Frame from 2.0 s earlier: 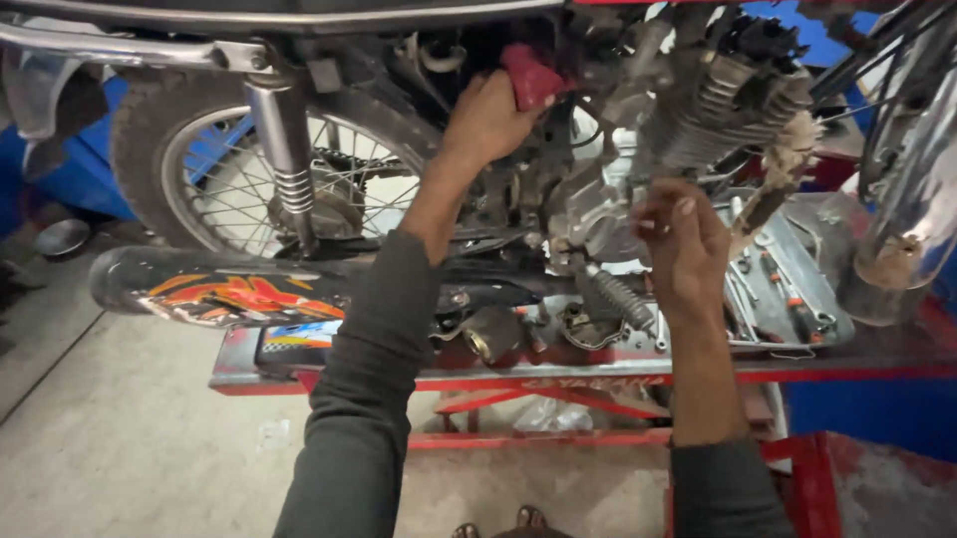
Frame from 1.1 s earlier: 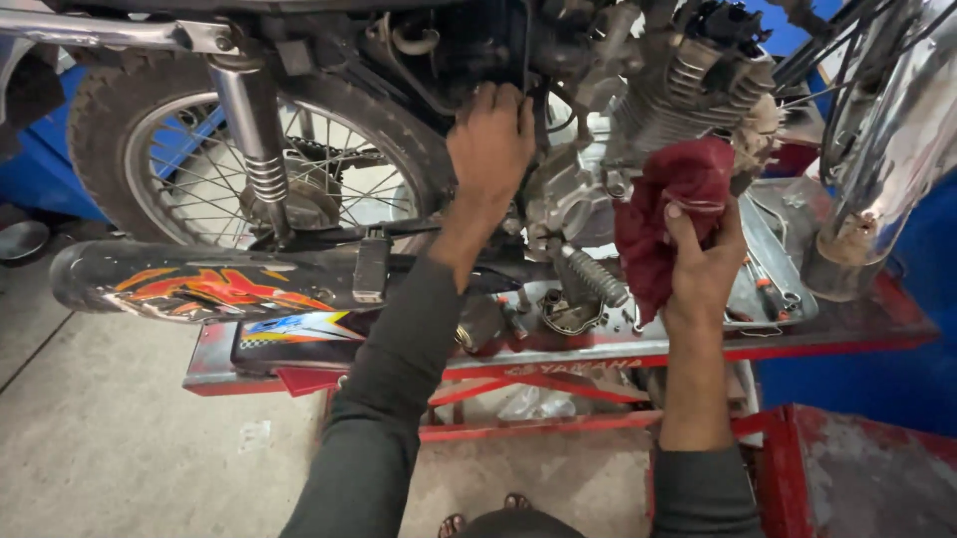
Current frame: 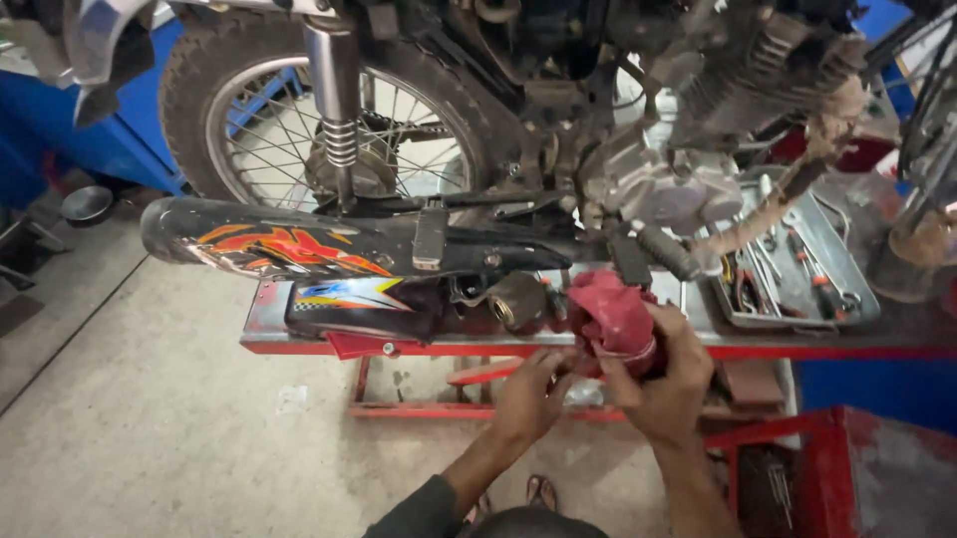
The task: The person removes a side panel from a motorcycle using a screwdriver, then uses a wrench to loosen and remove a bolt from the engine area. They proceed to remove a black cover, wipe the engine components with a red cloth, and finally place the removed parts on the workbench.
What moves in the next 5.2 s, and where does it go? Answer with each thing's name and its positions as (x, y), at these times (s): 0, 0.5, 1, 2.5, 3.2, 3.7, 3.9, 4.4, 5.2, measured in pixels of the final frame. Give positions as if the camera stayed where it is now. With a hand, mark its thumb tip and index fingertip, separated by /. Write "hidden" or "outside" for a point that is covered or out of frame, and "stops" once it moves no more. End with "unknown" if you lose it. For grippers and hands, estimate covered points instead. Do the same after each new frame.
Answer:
red cloth: (613, 321) (710, 407) (813, 394) (508, 182) (510, 73) (504, 73) (522, 77) (571, 49) (561, 19)
thin dark metal rod: (565, 363) (627, 380) (657, 299) hidden hidden hidden hidden hidden hidden
left hand: (575, 374)/(574, 366) (635, 398)/(636, 391) (679, 307)/(670, 305) (450, 125)/(447, 133) (488, 75)/(490, 56) (483, 90)/(485, 60) (514, 127)/(515, 93) (637, 104)/(577, 55) (589, 20)/(579, 52)
right hand: (608, 343)/(638, 314) (719, 400)/(736, 402) (818, 391)/(842, 393) (548, 209)/(581, 178) (530, 263)/(526, 264) (534, 283)/(529, 283) (531, 285)/(524, 288) (533, 290)/(529, 297) (538, 294)/(531, 300)

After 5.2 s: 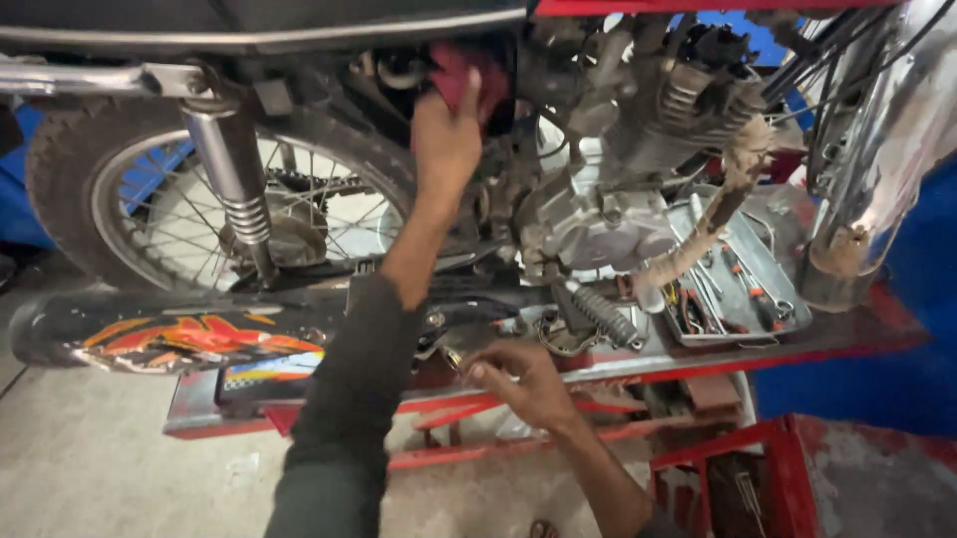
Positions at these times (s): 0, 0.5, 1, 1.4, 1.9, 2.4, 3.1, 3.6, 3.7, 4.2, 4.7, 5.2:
red cloth: (464, 78) (524, 50) (469, 72) (471, 65) (504, 111) (519, 100) (475, 71) (437, 98) (429, 111) (350, 158) (368, 157) (395, 156)
left hand: (490, 79)/(488, 107) (580, 72)/(517, 82) (502, 54)/(496, 38) (511, 53)/(503, 50) (550, 160)/(517, 106) (541, 142)/(541, 110) (402, 263)/(390, 245) (407, 278)/(394, 267) (405, 275)/(388, 265) (404, 276)/(388, 269) (406, 278)/(389, 279) (400, 277)/(389, 279)
right hand: (472, 367)/(466, 372) (475, 363)/(469, 373) (488, 355)/(478, 354) (504, 346)/(494, 351) (465, 343)/(464, 357) (481, 338)/(473, 338) (441, 120)/(461, 73) (420, 119)/(443, 103) (417, 116)/(436, 101) (342, 167)/(379, 105) (352, 146)/(386, 92) (398, 185)/(399, 133)

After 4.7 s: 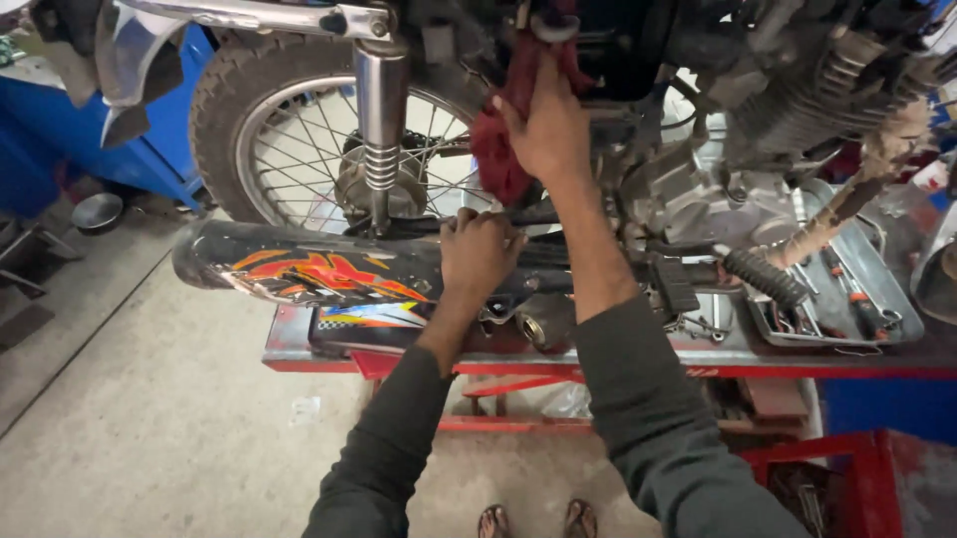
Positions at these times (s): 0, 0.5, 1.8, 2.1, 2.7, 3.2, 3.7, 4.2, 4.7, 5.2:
red cloth: (511, 112) (549, 111) (573, 45) (606, 28) (585, 70) (537, 82) (543, 80) (657, 97) (621, 98) (482, 199)
left hand: (524, 239)/(506, 238) (521, 237)/(507, 238) (528, 232)/(507, 233) (531, 234)/(505, 234) (524, 234)/(503, 234) (520, 241)/(501, 240) (522, 240)/(502, 245) (523, 238)/(506, 241) (523, 237)/(506, 242) (497, 231)/(491, 230)
right hand: (498, 100)/(542, 46) (546, 141)/(558, 87) (579, 6)/(564, 31) (612, 12)/outside (613, 56)/(610, 21) (518, 132)/(513, 79) (533, 140)/(538, 98) (619, 130)/(666, 85) (570, 147)/(595, 109) (510, 205)/(501, 162)

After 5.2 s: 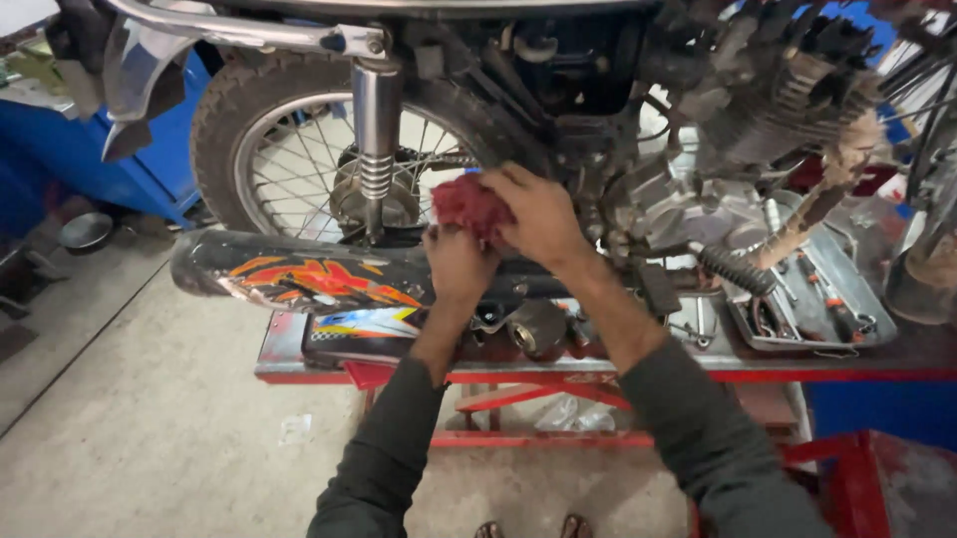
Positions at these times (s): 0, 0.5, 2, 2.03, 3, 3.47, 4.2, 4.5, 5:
red cloth: (471, 206) (498, 141) (589, 370) (582, 372) (793, 191) (677, 170) (772, 274) (724, 343) (778, 377)
left hand: (485, 237)/(480, 237) (521, 170)/(501, 156) (600, 335)/(581, 333) (598, 336)/(583, 337) (740, 381)/(740, 386) (703, 362)/(710, 377) (744, 344)/(730, 347) (742, 344)/(759, 356) (831, 343)/(799, 370)
right hand: (498, 212)/(488, 172) (539, 316)/(538, 277) (583, 406)/(591, 379) (586, 408)/(589, 382) (814, 205)/(826, 196) (685, 193)/(703, 187) (826, 275)/(813, 254) (796, 365)/(799, 335) (802, 389)/(807, 367)

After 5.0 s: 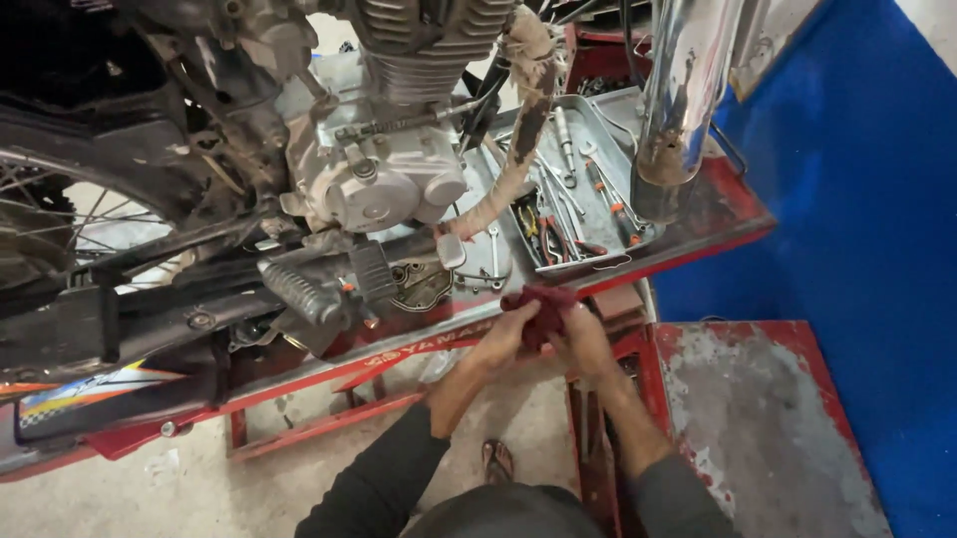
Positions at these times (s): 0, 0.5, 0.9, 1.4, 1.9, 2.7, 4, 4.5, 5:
red cloth: (543, 314) (566, 238) (570, 239) (566, 209) (554, 212) stops
left hand: (538, 290)/(537, 314) (534, 278)/(522, 275) (509, 293)/(504, 292) (481, 316)/(478, 314) (436, 331)/(436, 328) (210, 446)/(221, 449) (515, 316)/(515, 316) (535, 309)/(534, 311) (546, 313)/(545, 313)
right hand: (541, 333)/(544, 309) (562, 251)/(582, 220) (561, 266)/(577, 234) (584, 209)/(585, 194) (472, 312)/(469, 305) (238, 462)/(249, 452) (524, 326)/(524, 319) (546, 318)/(544, 310) (561, 323)/(558, 314)

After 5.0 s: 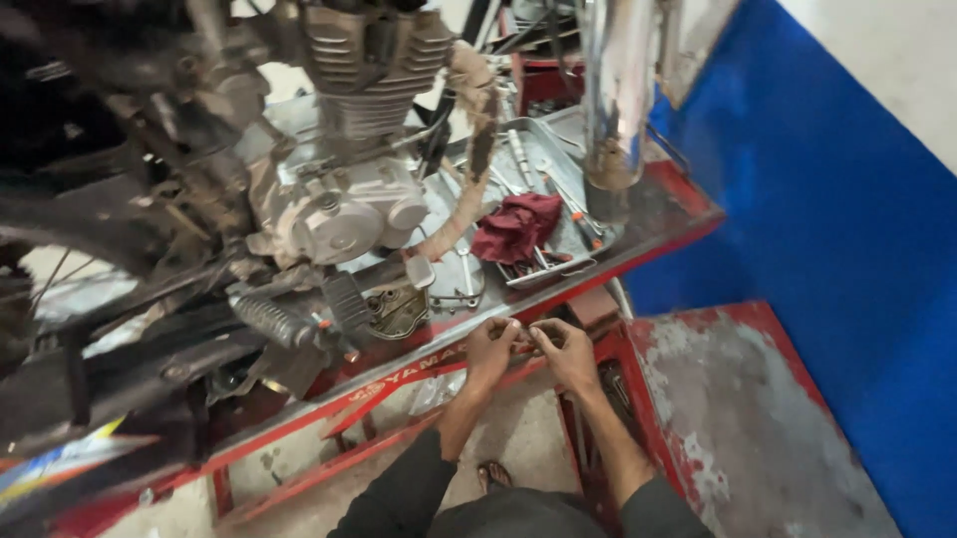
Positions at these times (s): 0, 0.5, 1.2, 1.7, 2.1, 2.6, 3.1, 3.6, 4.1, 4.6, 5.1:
left hand: (519, 325)/(518, 325) (572, 414)/(572, 412) outside outside outside unknown
right hand: (533, 332)/(530, 324) (581, 433)/(582, 422) outside outside unknown

